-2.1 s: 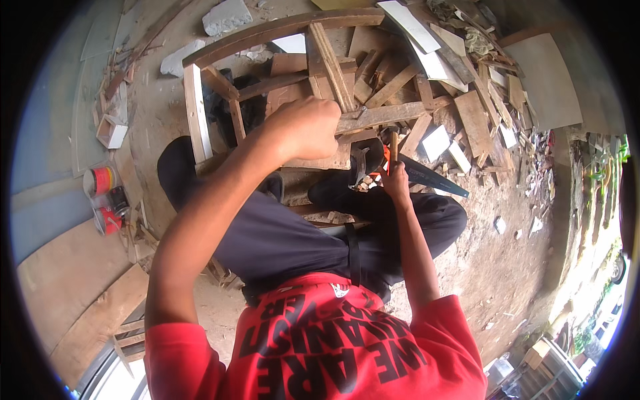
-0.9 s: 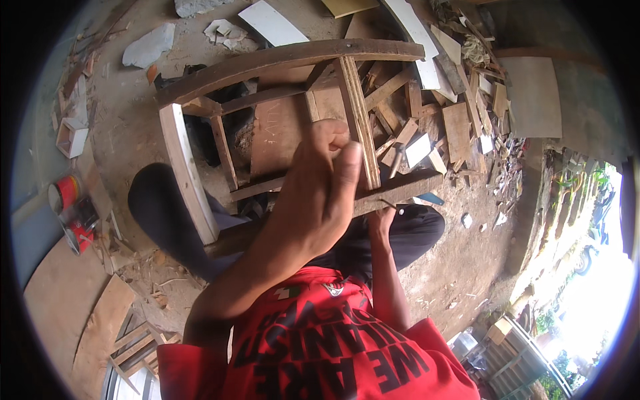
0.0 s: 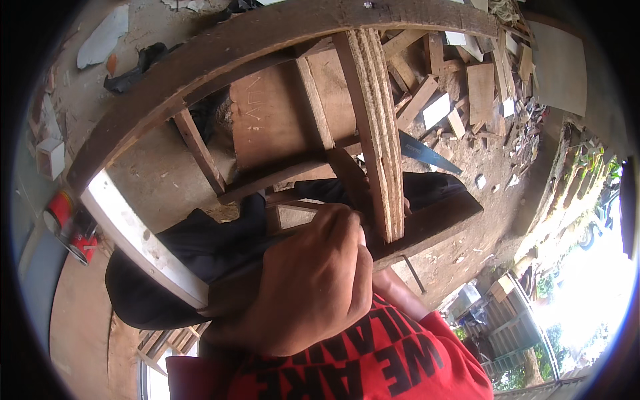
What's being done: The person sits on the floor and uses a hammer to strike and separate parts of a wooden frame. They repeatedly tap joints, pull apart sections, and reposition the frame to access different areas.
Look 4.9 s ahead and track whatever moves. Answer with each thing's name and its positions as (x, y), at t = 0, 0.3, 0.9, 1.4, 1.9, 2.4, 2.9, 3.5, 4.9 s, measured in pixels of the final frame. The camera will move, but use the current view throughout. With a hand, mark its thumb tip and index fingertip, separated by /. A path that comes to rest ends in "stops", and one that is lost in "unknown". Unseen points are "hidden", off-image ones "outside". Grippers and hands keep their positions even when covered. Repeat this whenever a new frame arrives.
wooden chair frame: (275, 150) (280, 149) (277, 155) (272, 160) (268, 169) (272, 169) (271, 163) (273, 163) (278, 172)
left hand: (360, 236)/(357, 233) (368, 250)/(367, 230) (364, 276)/(359, 228) (373, 268)/(371, 241) (374, 250)/(354, 237) (352, 269)/(340, 234) (350, 276)/(343, 228) (350, 285)/(343, 232) (383, 258)/(355, 211)
right hand: (344, 245)/(339, 218) (376, 237)/(361, 210) (403, 229)/(373, 201) (407, 228)/(368, 200) (386, 216)/(390, 179) (392, 214)/(384, 198) (403, 215)/(383, 185) (373, 214)/(381, 186) (460, 258)/(420, 163)

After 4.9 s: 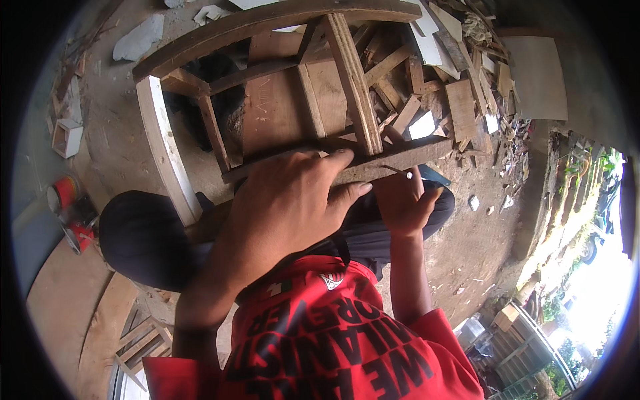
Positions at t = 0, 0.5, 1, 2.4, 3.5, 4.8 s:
wooden chair frame: (280, 110) (303, 103) (323, 91) (320, 89) (286, 96) (284, 93)
claw hammer with wooden handle: hidden hidden hidden (387, 126) (561, 313) (456, 267)
left hand: (366, 186)/(339, 155) (358, 180)/(332, 150) (361, 147)/(309, 175) (348, 116)/(301, 160) (361, 118)/(312, 160) (365, 116)/(315, 157)
right hand: (441, 192)/(395, 131) (402, 138)/(386, 128) (397, 135)/(380, 117) (371, 124)/(369, 129) (496, 314)/(473, 283) (451, 271)/(440, 264)

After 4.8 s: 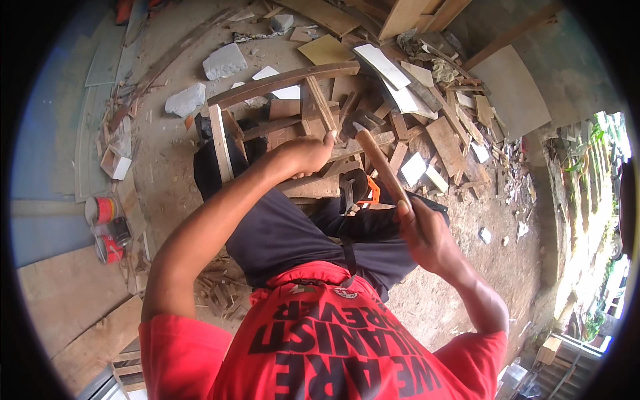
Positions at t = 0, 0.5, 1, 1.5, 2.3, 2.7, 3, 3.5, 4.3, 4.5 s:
claw hammer with wooden handle: (378, 162) (392, 162) (509, 116) (400, 155) (397, 154) (553, 206) (409, 161) (536, 210) (489, 181) (419, 168)
right hand: (407, 203)/(409, 218) (405, 214)/(404, 227) (466, 204)/(435, 213) (411, 208)/(402, 227) (404, 210)/(398, 227) (455, 220)/(436, 230) (412, 213)/(404, 231) (438, 227)/(421, 226) (436, 227)/(420, 235) (420, 220)/(409, 241)

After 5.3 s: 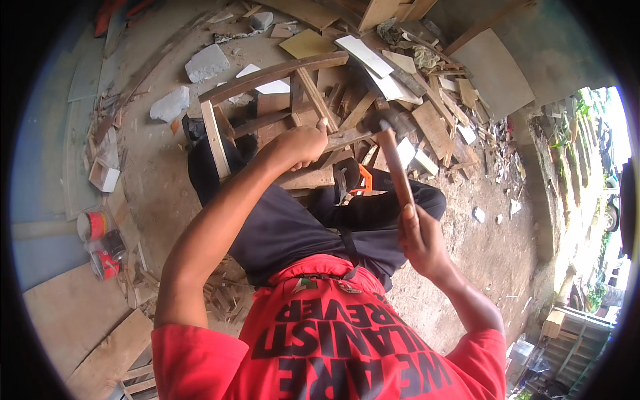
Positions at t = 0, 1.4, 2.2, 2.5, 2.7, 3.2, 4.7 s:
claw hammer with wooden handle: (394, 162) (366, 177) (362, 171) (370, 169) stops
short dark wooden strut: hidden (343, 200) (322, 208) (343, 176) (358, 187) (359, 165) (318, 151)
left hand: (331, 120)/(312, 157) (336, 168)/(333, 157) (305, 206)/(315, 190) (322, 185)/(315, 172) (333, 200)/(328, 187) (334, 145)/(332, 126) (331, 138)/(334, 119)
right hand: (404, 207)/(401, 227) (342, 191)/(347, 200) (360, 183)/(367, 184) (373, 185)/(379, 169) (357, 198)/(369, 171) (352, 159)/(346, 150) (317, 155)/(328, 141)

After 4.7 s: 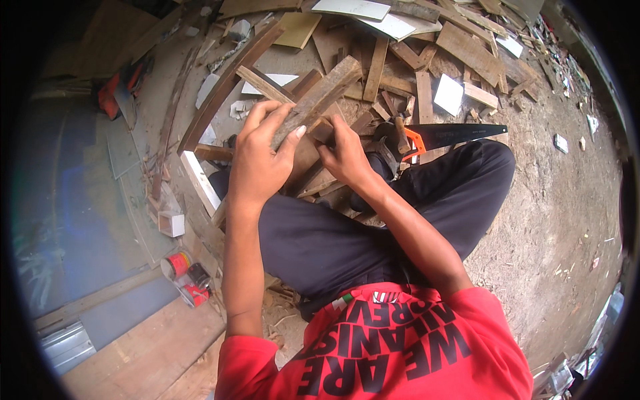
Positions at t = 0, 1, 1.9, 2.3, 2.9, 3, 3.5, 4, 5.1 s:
wooden chair frame: (262, 115) (275, 132) (272, 135) (272, 136) (277, 135) (276, 136) (270, 135) (272, 149) (270, 152)
short dark wooden strut: (318, 140) (341, 132) (365, 156) (364, 157) (363, 158) (356, 161) (343, 157) (327, 139) hidden
left hand: (299, 129)/(292, 106) (320, 139)/(289, 121) (319, 133)/(301, 127) (318, 132)/(302, 126) (320, 134)/(303, 125) (318, 137)/(302, 125) (310, 149)/(297, 133) (314, 162)/(302, 160) (312, 170)/(306, 161)
right hand: (322, 144)/(326, 123) (349, 143)/(341, 127) (352, 141)/(344, 128) (353, 142)/(344, 129) (346, 145)/(340, 127) (335, 145)/(330, 115) (329, 143)/(327, 120) (339, 146)/(333, 129) unknown

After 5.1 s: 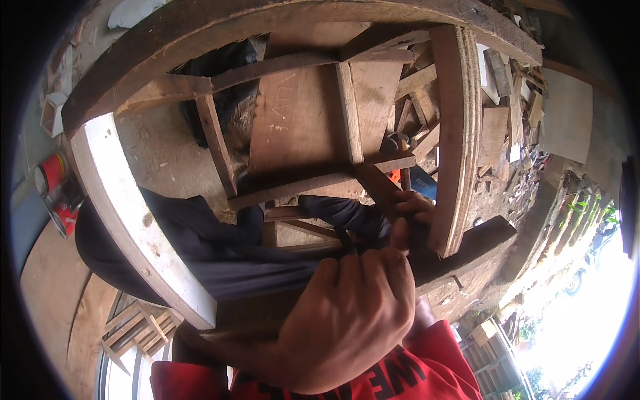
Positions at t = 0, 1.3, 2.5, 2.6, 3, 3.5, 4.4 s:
wooden chair frame: (290, 155) (288, 170) (310, 154) (308, 157) (316, 158) (377, 182) (403, 191)
left hand: (379, 282)/(375, 260) (378, 274)/(378, 260) (374, 271)/(373, 254) (372, 272)/(370, 258) (379, 286)/(390, 241) (393, 260)/(451, 195) (392, 245)/(444, 179)

